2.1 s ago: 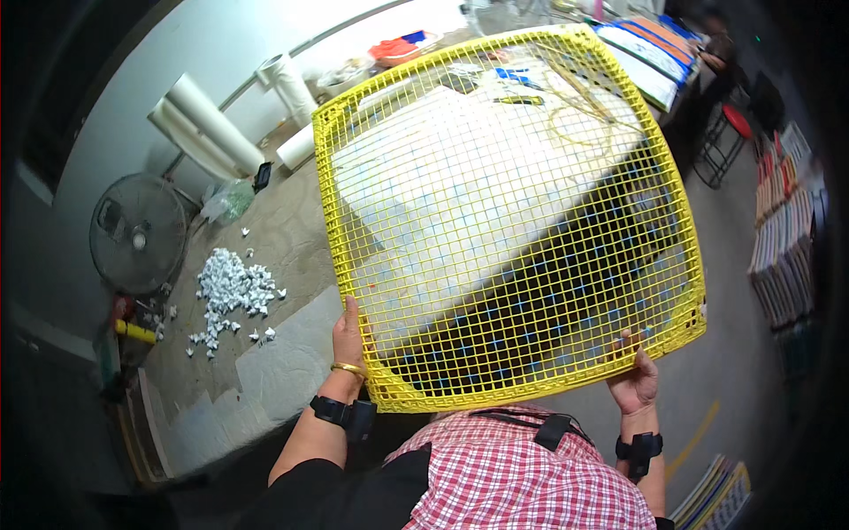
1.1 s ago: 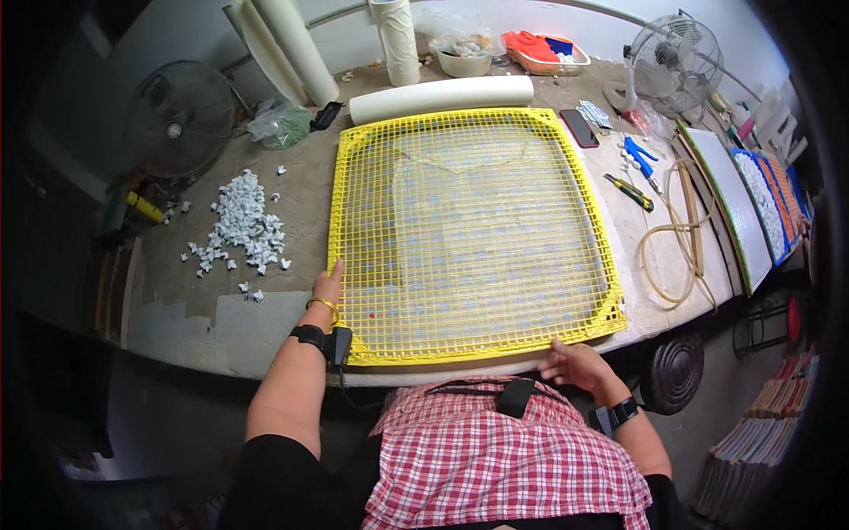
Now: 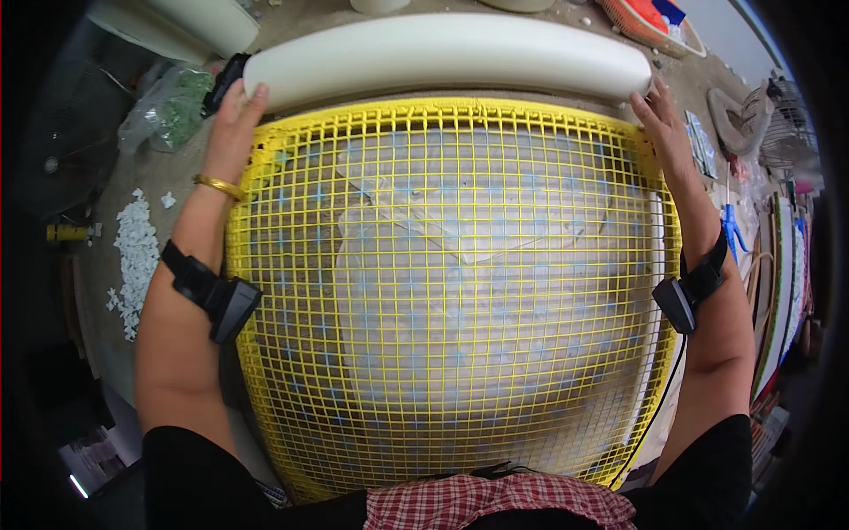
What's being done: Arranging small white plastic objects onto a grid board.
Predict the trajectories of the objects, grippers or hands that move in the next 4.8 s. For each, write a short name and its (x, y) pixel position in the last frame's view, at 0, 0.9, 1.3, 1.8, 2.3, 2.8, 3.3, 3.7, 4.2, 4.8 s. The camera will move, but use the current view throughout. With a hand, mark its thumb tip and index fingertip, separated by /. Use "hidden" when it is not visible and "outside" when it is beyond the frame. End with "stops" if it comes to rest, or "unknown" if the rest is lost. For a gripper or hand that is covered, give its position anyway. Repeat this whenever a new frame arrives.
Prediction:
roll of white paper: (448, 58) outside outside outside outside outside outside outside outside outside
left hand: (261, 84)/(247, 80) (273, 522)/(274, 488) outside/(314, 513) (327, 497)/(325, 478) (334, 503)/(314, 501) (347, 512)/(341, 515) outside outside (352, 495)/(344, 495) (362, 466)/(350, 463)
right hand: (636, 92)/(654, 80) (707, 429)/(702, 396) (630, 500)/(634, 471) (622, 477)/(624, 455) (602, 486)/(628, 478) (605, 483)/(612, 480) (603, 527)/outside outside (593, 496)/(599, 495) (593, 451)/(610, 444)

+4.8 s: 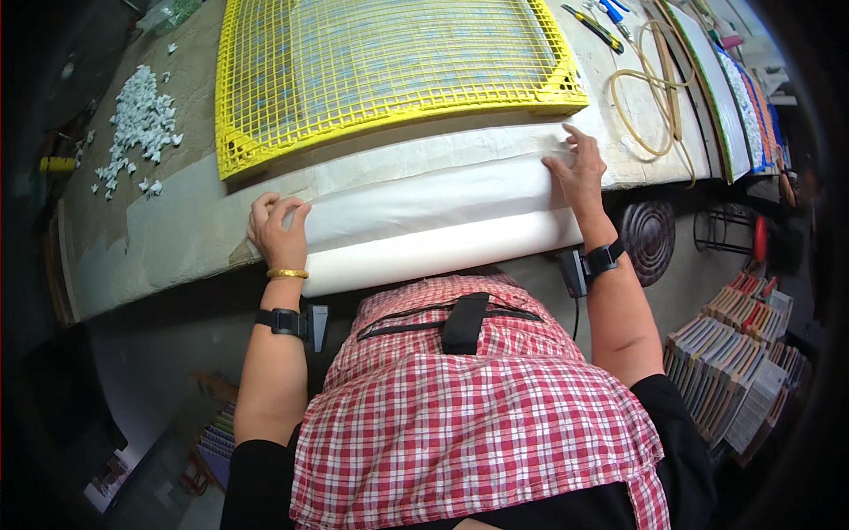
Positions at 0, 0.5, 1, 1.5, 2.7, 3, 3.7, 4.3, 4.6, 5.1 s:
roll of white paper: (444, 252) (440, 251) (434, 244) (427, 240) (437, 271) (434, 266) (436, 271) (435, 273) (432, 270) (442, 272)
left hand: (307, 209)/(294, 201) (285, 248)/(263, 245) (322, 284)/(316, 278) (316, 253)/(318, 254) (323, 278)/(325, 271) (336, 291)/(331, 282) (323, 286)/(328, 290) (343, 281)/(331, 280) (344, 288)/(330, 280) (358, 282)/(350, 280)
right hand: (550, 153)/(562, 137) (606, 190)/(610, 186) (569, 232)/(569, 227) (549, 206)/(544, 208) (541, 243)/(534, 245) (532, 243)/(526, 239) (526, 239)/(524, 241) (512, 256)/(513, 256) (506, 247)/(512, 249) (518, 272)/(519, 273)

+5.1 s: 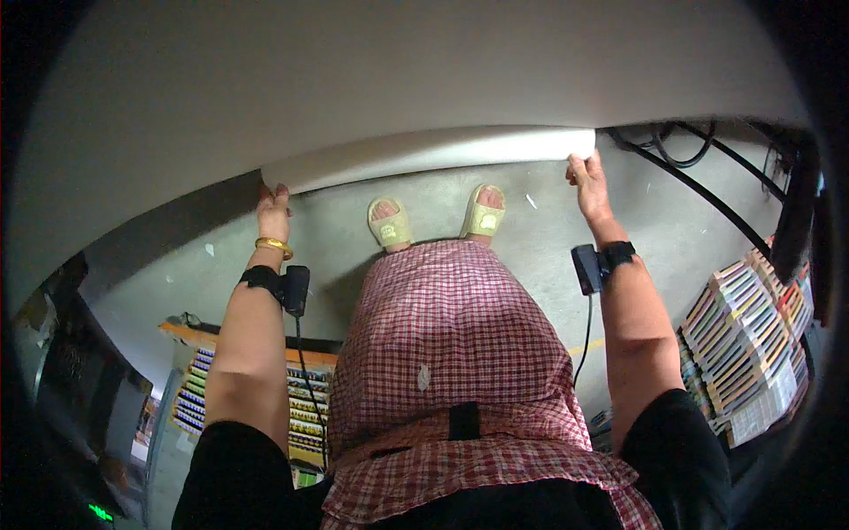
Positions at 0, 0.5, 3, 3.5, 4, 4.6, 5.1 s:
roll of white paper: (427, 150) (420, 170) hidden hidden hidden hidden hidden
right hand: (571, 154)/(571, 155) (559, 133)/(551, 150) unknown

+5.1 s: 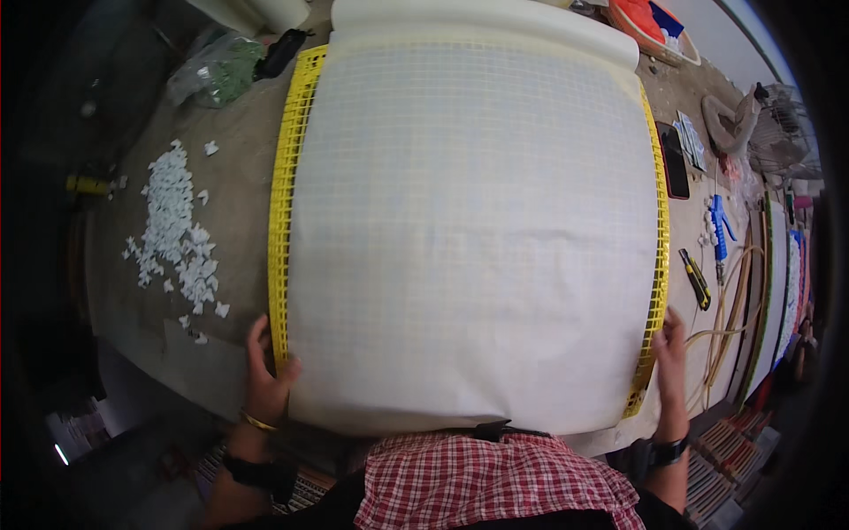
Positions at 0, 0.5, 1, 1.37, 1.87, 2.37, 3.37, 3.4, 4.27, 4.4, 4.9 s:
yellow plastic grid board: (471, 219) (478, 217) (488, 214) (482, 240) (492, 264) stops
left hand: (296, 366)/(265, 322) (313, 351)/(287, 314) (318, 363)/(292, 322) (332, 387)/(294, 353) (296, 392)/(286, 357) (295, 382)/(290, 388) (310, 391)/(311, 392) (309, 391)/(308, 391) (320, 402)/(308, 388) (322, 401)/(311, 386) (328, 389)/(314, 373)
right hand: (656, 332)/(666, 310) (627, 312)/(644, 298) (652, 326)/(640, 315) (625, 363)/(641, 345) (617, 352)/(619, 344) (616, 389)/(622, 383) (641, 395)/(639, 396) (641, 396)/(640, 394) (627, 397)/(644, 379) stops

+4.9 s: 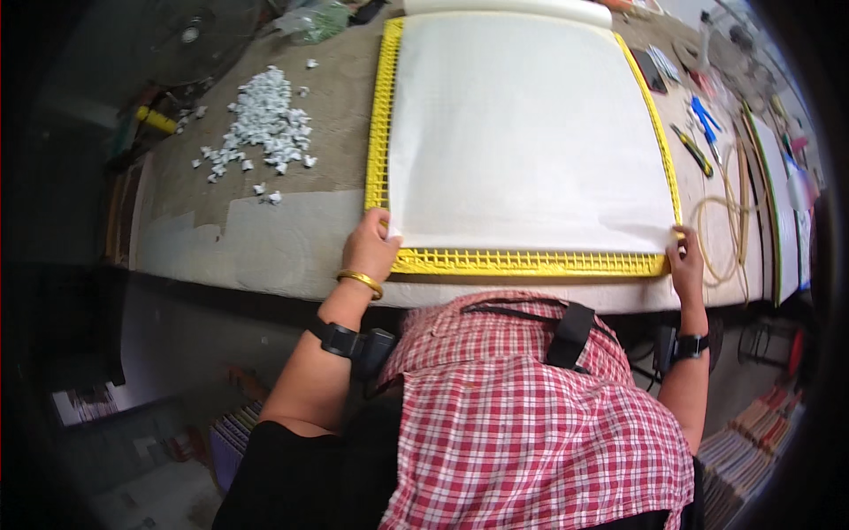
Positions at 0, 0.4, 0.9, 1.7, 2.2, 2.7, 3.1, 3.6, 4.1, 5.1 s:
left hand: (395, 240)/(384, 221) (399, 245)/(387, 227) (394, 247)/(387, 228) (390, 254)/(367, 219) (397, 255)/(371, 221) (402, 249)/(399, 244) (399, 248)/(394, 245) (395, 249)/(389, 246) (385, 248)/(379, 245) (396, 249)/(395, 242)
right hand: (672, 248)/(675, 228) (671, 249)/(675, 229) (667, 252)/(673, 231) (663, 260)/(675, 244) (669, 267)/(679, 249) (682, 257)/(687, 247) (609, 265)/(615, 236) (504, 310)/(489, 271) (681, 274)/(688, 257) (693, 257)/(697, 244)

